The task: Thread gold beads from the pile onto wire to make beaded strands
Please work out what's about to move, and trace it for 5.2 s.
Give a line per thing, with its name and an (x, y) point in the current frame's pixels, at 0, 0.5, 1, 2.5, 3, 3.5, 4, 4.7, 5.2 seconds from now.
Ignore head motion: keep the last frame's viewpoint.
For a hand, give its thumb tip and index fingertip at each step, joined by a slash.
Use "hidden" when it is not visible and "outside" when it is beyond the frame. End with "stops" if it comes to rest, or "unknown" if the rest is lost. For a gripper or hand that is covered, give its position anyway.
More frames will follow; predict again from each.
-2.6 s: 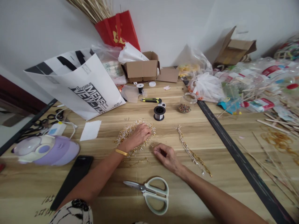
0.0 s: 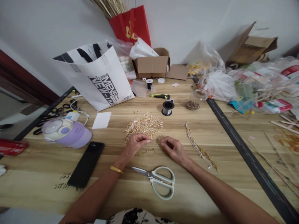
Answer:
left hand: (151, 141)/(151, 141) (150, 142)/(150, 141) (149, 140)/(150, 139) (146, 137)/(147, 137) (146, 138)/(146, 137) (147, 141)/(147, 143) (148, 144)/(147, 146) (147, 140)/(147, 142) (152, 137)/(151, 139)

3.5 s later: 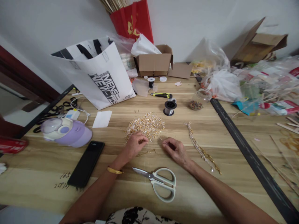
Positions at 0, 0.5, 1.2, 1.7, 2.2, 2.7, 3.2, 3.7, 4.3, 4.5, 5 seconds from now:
left hand: (148, 142)/(148, 143) (149, 144)/(149, 146) (148, 140)/(148, 142) (153, 138)/(153, 139) (151, 136)/(152, 138) (153, 137)/(154, 139) (153, 136)/(153, 138) (153, 133)/(154, 135) (160, 128)/(161, 130) (159, 127)/(160, 130) (159, 128)/(159, 130)

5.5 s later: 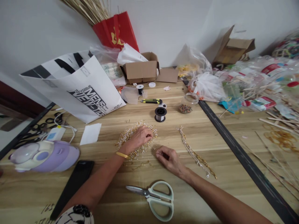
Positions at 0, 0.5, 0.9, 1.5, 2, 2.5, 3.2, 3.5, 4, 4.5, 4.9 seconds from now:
thin wire strung with gold beads: (145, 163) (145, 163) (145, 162) (145, 163) (145, 163) (144, 165) (139, 166) (141, 164) stops
small gold bead: hidden hidden hidden hidden hidden (146, 148) (142, 152) stops
left hand: (152, 138)/(152, 140) (152, 138)/(151, 141) (152, 138)/(151, 141) (153, 138)/(151, 142) (152, 139)/(153, 142) (144, 150)/(146, 149) (142, 155)/(142, 154) (143, 155)/(143, 154) stops
right hand: (157, 155)/(157, 158) (157, 156)/(157, 158) (157, 155)/(158, 158) (157, 155)/(157, 158) (157, 155)/(157, 158) (156, 155)/(157, 157) (144, 159)/(146, 162) (146, 159)/(147, 161) stops

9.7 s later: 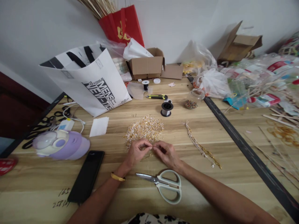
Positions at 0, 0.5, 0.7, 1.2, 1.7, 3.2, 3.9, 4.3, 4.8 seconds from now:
left hand: (152, 147)/(152, 148) (152, 148)/(153, 148) (152, 147)/(153, 148) (152, 146)/(153, 146) (152, 146)/(152, 148) (156, 167)/(153, 169) (155, 165)/(153, 168) (154, 152)/(153, 153) (151, 145)/(149, 147)

